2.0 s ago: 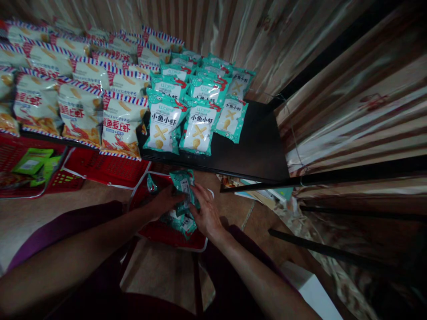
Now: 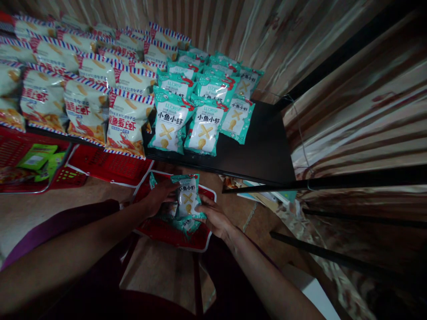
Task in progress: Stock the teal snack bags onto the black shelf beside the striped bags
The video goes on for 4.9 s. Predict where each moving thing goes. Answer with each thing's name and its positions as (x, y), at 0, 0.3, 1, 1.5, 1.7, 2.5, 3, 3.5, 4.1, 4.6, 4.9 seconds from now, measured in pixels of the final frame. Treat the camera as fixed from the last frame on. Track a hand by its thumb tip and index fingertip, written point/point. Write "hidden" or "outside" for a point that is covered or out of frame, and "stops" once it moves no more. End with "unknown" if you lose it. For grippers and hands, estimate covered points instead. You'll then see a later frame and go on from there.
teal snack bag: (188, 197) (188, 198) (190, 194) (188, 194) (187, 194) (189, 201) (196, 217) (236, 190) (264, 144) (253, 137) (255, 138)
left hand: (181, 184)/(181, 185) (182, 182)/(181, 185) (188, 197)/(185, 198) (188, 196)/(184, 196) (188, 196)/(184, 194) (192, 202)/(189, 199) (192, 236)/(200, 213) (226, 194)/(219, 182) (244, 163)/(255, 142) (240, 163)/(256, 147) (239, 164)/(255, 151)
right hand: (196, 211)/(192, 196) (195, 212)/(191, 197) (194, 207)/(193, 195) (191, 208)/(192, 195) (190, 209)/(191, 195) (191, 216)/(192, 203) (208, 250)/(195, 218) (240, 218)/(226, 193) (263, 163)/(253, 155) (256, 150)/(252, 155) (270, 138)/(265, 146)

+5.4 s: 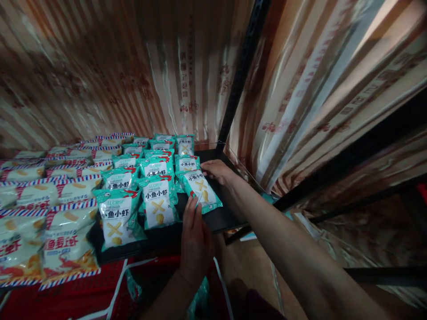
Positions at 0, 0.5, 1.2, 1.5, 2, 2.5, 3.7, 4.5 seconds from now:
teal snack bag: (200, 190) (199, 183) (194, 179) (193, 180) (194, 178) (194, 168) (189, 162) (189, 165)
teal snack bag: (187, 167) (189, 158) (187, 153) (185, 153) (185, 153) (185, 153) hidden hidden
left hand: (199, 224)/(205, 203) (198, 215)/(202, 197) (197, 207)/(197, 190) (195, 206)/(196, 190) (196, 207)/(195, 188) (199, 209)/(196, 188) (198, 209)/(198, 190) (200, 211)/(201, 193)
right hand: (198, 167)/(202, 167) (200, 159)/(203, 157) (200, 154)/(202, 153) (202, 163)/(205, 169) (195, 181)/(199, 172) (198, 176)/(204, 164) (191, 174)/(199, 160) (192, 177)/(201, 161)

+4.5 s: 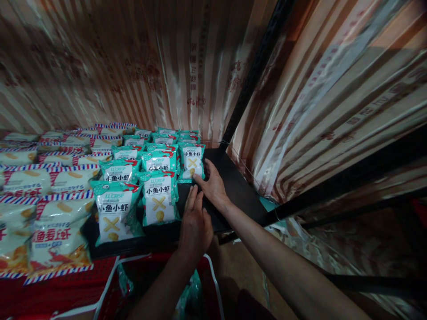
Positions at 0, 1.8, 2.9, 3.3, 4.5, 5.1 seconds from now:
teal snack bag: hidden outside (168, 319) (173, 300) (165, 291) (164, 291)
left hand: (202, 210)/(203, 192) outside/(177, 308) (149, 293)/(154, 288) (146, 285)/(151, 278) (135, 276)/(138, 282) (131, 278)/(137, 275)
right hand: (195, 175)/(204, 160) outside/(174, 307) outside/(172, 290) (180, 300)/(181, 273) (180, 306)/(185, 296) (181, 304)/(184, 292)

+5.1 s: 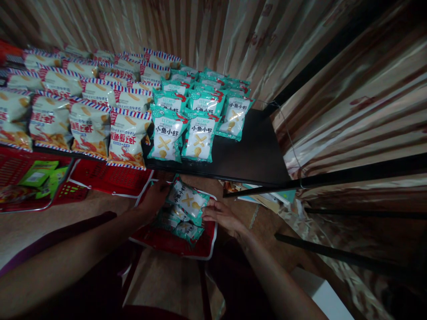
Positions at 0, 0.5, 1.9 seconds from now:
teal snack bag: (189, 202) (186, 220) (194, 214)
left hand: (167, 189)/(170, 189) (176, 201)/(180, 203) (195, 210)/(193, 205)
right hand: (202, 210)/(203, 207) (198, 204)/(195, 200) (206, 194)/(206, 196)

